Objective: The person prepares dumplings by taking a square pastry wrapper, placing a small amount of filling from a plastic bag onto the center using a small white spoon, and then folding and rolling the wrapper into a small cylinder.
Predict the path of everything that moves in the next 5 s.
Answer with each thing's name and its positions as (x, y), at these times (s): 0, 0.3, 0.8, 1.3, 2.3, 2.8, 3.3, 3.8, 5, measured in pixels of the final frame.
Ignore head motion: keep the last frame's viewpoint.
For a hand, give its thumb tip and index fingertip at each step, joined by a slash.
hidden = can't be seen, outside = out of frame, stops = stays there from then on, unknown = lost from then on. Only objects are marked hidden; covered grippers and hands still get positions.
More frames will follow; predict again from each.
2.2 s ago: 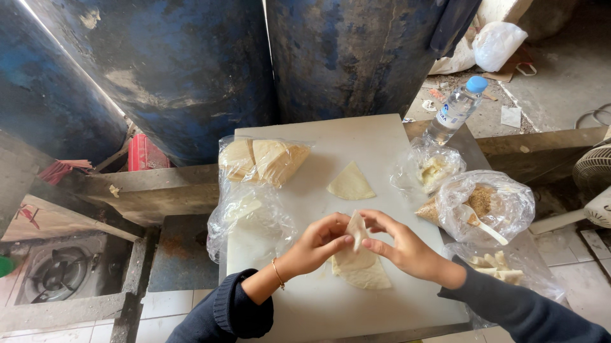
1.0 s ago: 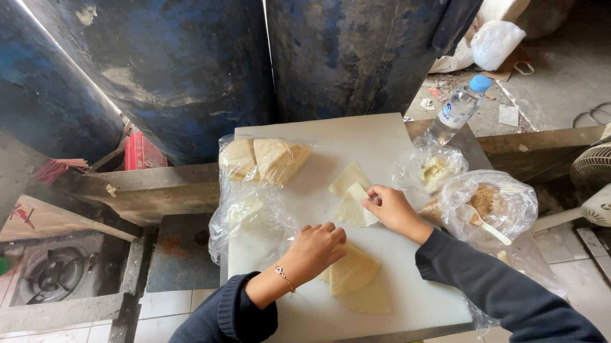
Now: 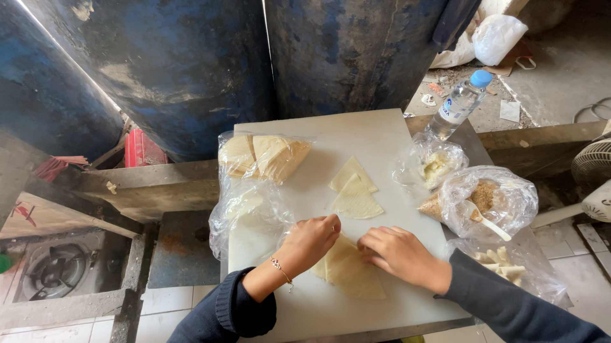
triangular pastry wrapper: (344, 261) (344, 261) (350, 255) (368, 238) (348, 266) (356, 270) (372, 239) (357, 211) (357, 215)
triangular pastry wrapper: hidden hidden hidden hidden hidden hidden (360, 302) (360, 302) (364, 244)
small stack of pastry wrappers: (334, 266) (334, 267) (335, 270) (348, 268) (324, 261) (330, 269) (333, 269) (325, 275) (296, 262)
left hand: (337, 235)/(333, 231) (337, 235)/(336, 236) (348, 234)/(354, 227) (365, 266)/(358, 238) (311, 231)/(310, 225) (340, 243)/(334, 240) (337, 254)/(337, 240) (317, 258)/(323, 245) (355, 253)/(352, 247)
right hand: (367, 260)/(364, 247) (377, 246)/(374, 237) (373, 263)/(373, 259) (373, 244)/(369, 244) (376, 287)/(371, 277) (377, 276)/(372, 272) (385, 237)/(383, 235) (371, 232)/(365, 225) (373, 254)/(367, 233)

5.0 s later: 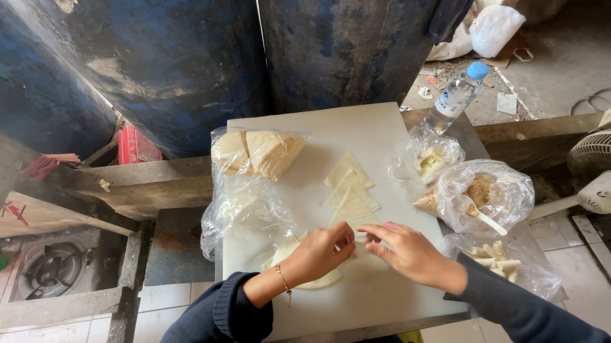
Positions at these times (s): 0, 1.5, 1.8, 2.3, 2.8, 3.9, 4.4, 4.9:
triangular pastry wrapper: hidden hidden hidden hidden hidden (370, 268) (374, 249) (382, 250)
left hand: (352, 249)/(349, 243) (348, 271)/(350, 262) (340, 254)/(343, 255) (347, 278)/(340, 254) (333, 279)/(330, 265) (361, 260)/(361, 249) (365, 275)/(360, 250) (363, 275)/(366, 253)
right hand: (370, 249)/(364, 229) (380, 253)/(385, 246) (383, 255)/(392, 253) (387, 257)/(393, 245) (385, 277)/(387, 272) (361, 282)/(371, 268) (362, 279)/(365, 271) (367, 284)/(367, 271)

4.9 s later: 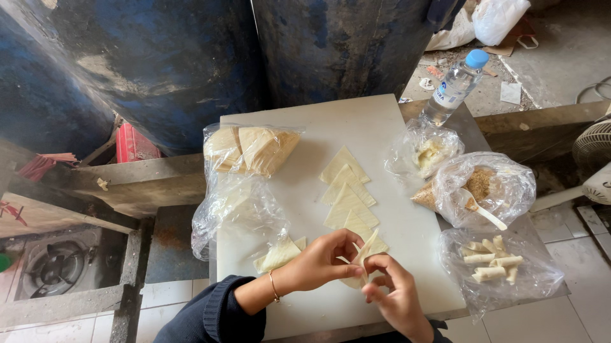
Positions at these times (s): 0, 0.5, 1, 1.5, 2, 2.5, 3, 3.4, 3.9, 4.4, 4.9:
triangular pastry wrapper: (367, 255) (396, 250) (365, 255) (366, 259) (362, 267) (368, 254) stops
triangular pastry wrapper: (352, 270) (323, 236) (305, 255) (308, 251) (331, 230) (371, 263) (366, 292) (366, 292) stops
left hand: (359, 273)/(363, 250) (313, 245)/(321, 233) (281, 239)/(288, 230) (290, 233)/(295, 227) (322, 228)/(318, 226) (345, 259)/(339, 254) (352, 308)/(338, 296) (357, 288)/(350, 280) (359, 271)/(354, 264) (353, 258)/(351, 251) (352, 260)/(349, 253)
right hand: (363, 282)/(364, 269) (417, 258)/(401, 251) (386, 271)/(379, 261) (388, 278)/(381, 265) (387, 295)/(377, 274) (379, 282)/(378, 275) (383, 294)/(390, 290) (380, 290)/(394, 286) (452, 197)/(438, 183) (438, 166)/(416, 155) (441, 162)/(419, 160)

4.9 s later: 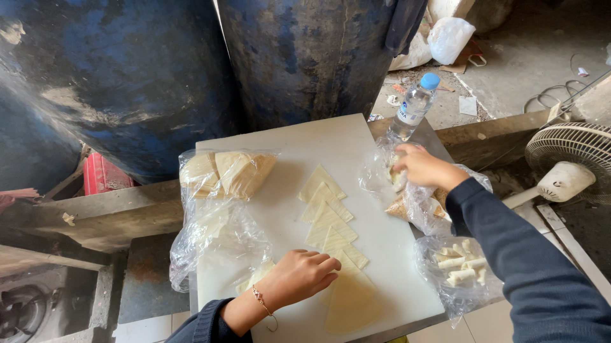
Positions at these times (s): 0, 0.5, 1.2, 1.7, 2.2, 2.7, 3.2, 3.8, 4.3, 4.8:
left hand: (335, 277)/(332, 270) (335, 278)/(332, 273) (334, 279)/(330, 275) (333, 278)/(330, 274) (332, 277)/(329, 272) (327, 260)/(324, 249) (335, 311)/(328, 283) (334, 332)/(336, 305) (336, 323)/(332, 308) (351, 299)/(360, 284)
right hand: (413, 175)/(393, 174) (412, 190)/(400, 190) (404, 175)/(401, 173) (403, 166)/(399, 160) (407, 174)/(395, 166) (385, 194)/(362, 192) (379, 287)/(354, 283) (382, 283)/(348, 263) (423, 251)/(425, 241) (447, 205)/(449, 199)

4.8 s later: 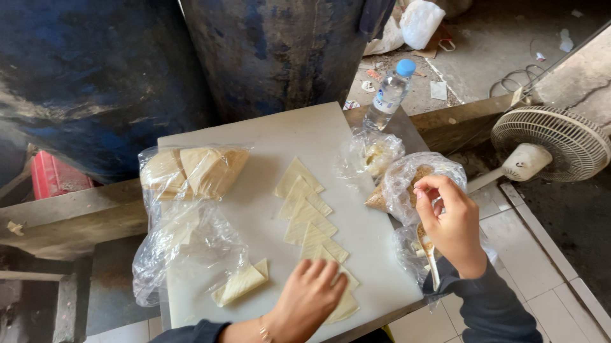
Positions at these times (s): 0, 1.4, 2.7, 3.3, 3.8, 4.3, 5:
small white plastic spoon: (431, 257) (438, 190) stops
left hand: (328, 289)/(337, 274) (392, 214)/(395, 205) (317, 310)/(310, 295) (318, 315)/(311, 295) (321, 273)/(297, 226) stops
right hand: (418, 190)/(420, 185) (455, 194)/(454, 186) (362, 257)/(318, 258) (350, 232)/(307, 239) (346, 227)/(306, 229) (342, 213)/(300, 211) (391, 151)/(374, 149)

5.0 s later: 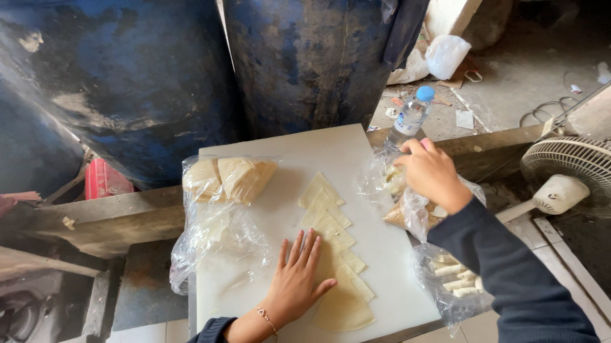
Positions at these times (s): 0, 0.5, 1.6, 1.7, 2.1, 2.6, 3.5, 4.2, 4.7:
left hand: (334, 281)/(316, 236) (331, 276)/(319, 239) (325, 269)/(315, 235) (325, 267)/(315, 234) (320, 249)/(314, 218) (316, 236)/(315, 217) (316, 233)/(308, 205) stops
right hand: (411, 171)/(394, 169) (395, 183)/(388, 183) (363, 217)/(338, 209) (358, 220)/(333, 212) (353, 227)/(327, 210) (363, 218)/(326, 207) (355, 192)/(317, 187) (356, 169)/(317, 158) (356, 218)/(316, 214)

